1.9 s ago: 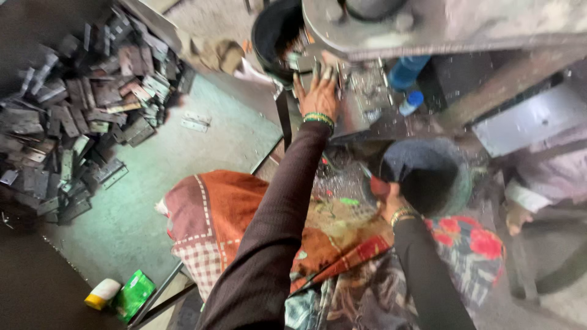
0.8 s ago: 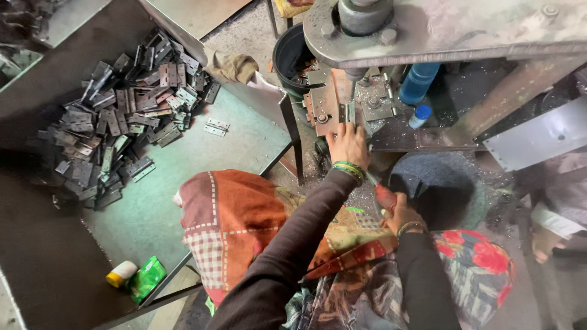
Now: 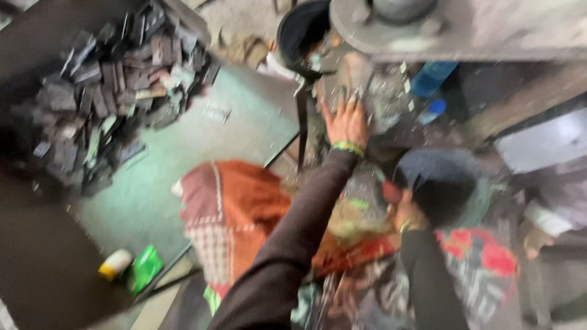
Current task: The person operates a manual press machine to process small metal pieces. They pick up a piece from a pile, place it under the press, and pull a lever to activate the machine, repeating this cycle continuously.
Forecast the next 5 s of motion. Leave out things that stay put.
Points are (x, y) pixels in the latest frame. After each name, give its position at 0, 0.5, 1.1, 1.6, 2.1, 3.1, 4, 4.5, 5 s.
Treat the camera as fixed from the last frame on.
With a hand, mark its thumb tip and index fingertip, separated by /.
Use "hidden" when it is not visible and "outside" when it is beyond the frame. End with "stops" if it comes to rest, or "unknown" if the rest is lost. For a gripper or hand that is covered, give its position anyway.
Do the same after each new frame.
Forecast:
small metal hinge: (353, 95) (354, 91) (358, 91) (349, 76) hidden hidden hidden hidden hidden
shiny silver hinge: (217, 112) (217, 112) (217, 112) (217, 112) (217, 112) (258, 134) (289, 147) (365, 125) (361, 114)
left hand: (360, 113)/(356, 95) (352, 106)/(353, 88) (355, 105)/(358, 89) (369, 106)/(353, 76) (265, 138)/(268, 131) (262, 138)/(257, 122) (281, 149)/(279, 141) (361, 145)/(356, 136) (368, 127)/(364, 111)

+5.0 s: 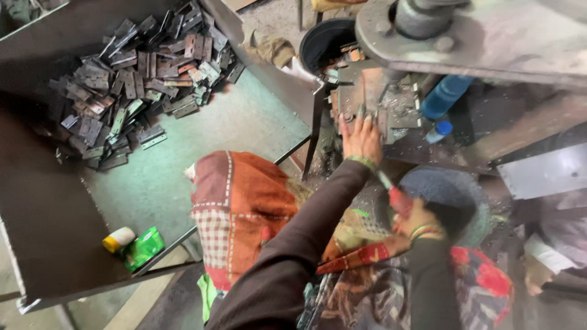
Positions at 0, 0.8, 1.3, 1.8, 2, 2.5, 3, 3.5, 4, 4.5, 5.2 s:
press lever with red handle: (399, 200) (401, 198) (404, 197) (401, 201) (402, 204) (400, 201) (401, 199) (397, 197) (396, 203) (395, 204) (391, 211)
shiny silver hinge: (369, 117) (365, 109) (365, 108) (364, 108) (363, 112) (365, 101) (367, 92) (366, 81) hidden hidden hidden
small metal hinge: hidden hidden hidden hidden hidden hidden hidden hidden (396, 147) (383, 125) (364, 114)
left hand: (374, 133)/(372, 119) (368, 126)/(368, 110) (365, 127)/(370, 110) (365, 127)/(368, 110) (366, 130)/(369, 113) (366, 121)/(370, 106) (359, 110)/(369, 93) (371, 101)/(372, 82) (372, 146)/(381, 138) (382, 143)/(383, 128) (370, 127)/(366, 106)
right hand: (397, 213)/(413, 198) (401, 221)/(417, 205) (403, 219)/(420, 201) (399, 219)/(417, 202) (399, 217)/(415, 204) (402, 223)/(416, 205) (400, 219)/(415, 201) (396, 214)/(411, 196) (393, 217)/(408, 198) (393, 217)/(407, 199) (390, 226)/(404, 204)

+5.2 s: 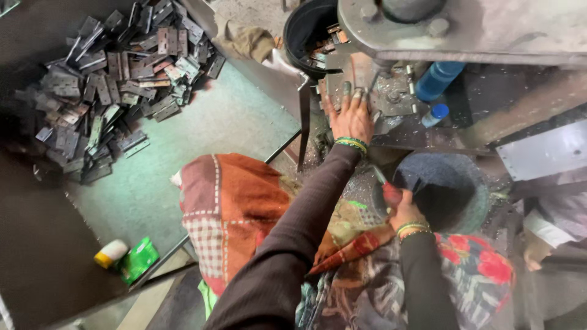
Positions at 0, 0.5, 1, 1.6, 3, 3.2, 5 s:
press lever with red handle: (392, 194) (392, 187) (400, 185) (396, 185) (396, 188) (400, 183) (393, 177)
small metal hinge: (361, 97) (362, 88) (359, 85) (359, 82) hidden hidden hidden
left hand: (368, 111)/(363, 88) (365, 108)/(361, 88) (357, 103)/(361, 82) (355, 106)/(359, 86) (361, 121)/(360, 94) (319, 135)/(330, 122) (205, 76)/(195, 59)
right hand: (391, 210)/(405, 187) (392, 205)/(408, 181) (400, 205)/(416, 184) (394, 207)/(410, 187) (392, 200)/(411, 183) (395, 198)/(414, 182) (383, 188)/(402, 180)

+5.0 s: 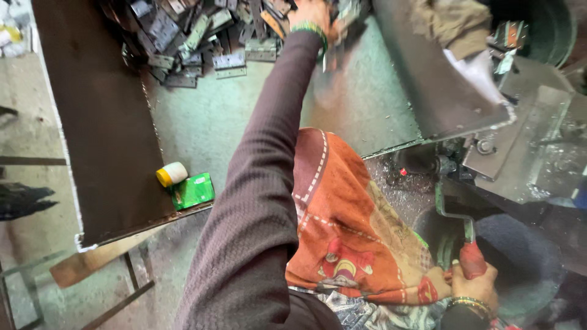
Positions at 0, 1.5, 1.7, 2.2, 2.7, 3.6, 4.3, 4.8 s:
press lever with red handle: (471, 259) (475, 276) (477, 276) (477, 274) (470, 271) (468, 263) (464, 264) (472, 266)
small metal hinge: hidden (524, 190) (486, 175) (499, 175) (542, 206) (527, 154) (533, 135) hidden
left hand: (338, 37)/(339, 9) (492, 208)/(493, 200) (464, 189)/(451, 186) (476, 188)/(468, 182) (511, 231)/(520, 210) (515, 172)/(526, 155) (517, 149)/(535, 129) (521, 190)/(535, 150)
right hand: (454, 265)/(479, 268) (462, 286)/(487, 284) (462, 285)/(488, 282) (462, 286)/(489, 282) (457, 284)/(483, 281) (456, 282)/(481, 278) (451, 282)/(476, 276) (462, 284)/(487, 282)

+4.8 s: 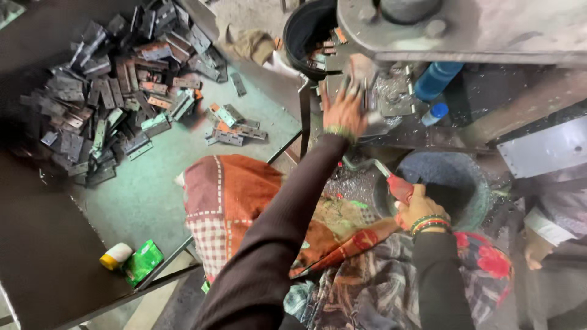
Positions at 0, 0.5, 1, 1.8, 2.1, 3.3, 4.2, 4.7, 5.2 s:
press lever with red handle: (400, 188) (394, 192) (397, 188) (395, 194) (399, 189) (397, 194) (393, 204) (404, 195) (407, 195)
small metal hinge: hidden (377, 130) (376, 110) (354, 101) (355, 102) (359, 80) (361, 91) hidden hidden
left hand: (369, 115)/(359, 86) (375, 134)/(381, 124) (382, 130)/(378, 115) (362, 116)/(357, 97) (358, 117)/(355, 98) (355, 101)/(360, 80) (359, 117)/(362, 98) (376, 117)/(372, 90) (253, 129)/(258, 123)

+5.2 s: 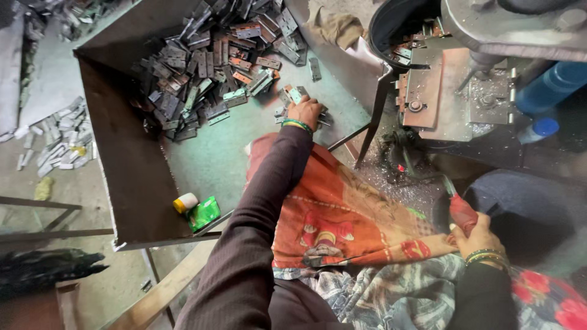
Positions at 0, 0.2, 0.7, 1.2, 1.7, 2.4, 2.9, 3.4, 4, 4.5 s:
press lever with red handle: (462, 214) (462, 213) (460, 210) (457, 209) (456, 208) (454, 208) (459, 203) (464, 198) (461, 202) (459, 207)
dark metal hinge: (323, 116) (327, 110) (342, 110) (344, 118) (338, 123) (439, 125) (432, 95) (437, 93) (435, 86) (435, 86)
left hand: (316, 115)/(322, 111) (325, 109)/(329, 108) (334, 116)/(339, 102) (332, 107)/(337, 93) (343, 129)/(335, 119) (425, 133)/(434, 110) (434, 109)/(435, 89) (435, 112)/(438, 93) (430, 104)/(437, 83) (429, 99)/(440, 76)
right hand: (453, 228)/(480, 215) (454, 226)/(480, 215) (450, 222)/(475, 211) (448, 221)/(474, 210) (449, 223)/(472, 209) (447, 223)/(468, 211) (457, 222)/(480, 212) (460, 219)/(482, 214) (459, 223)/(483, 212) (456, 228)/(477, 217)

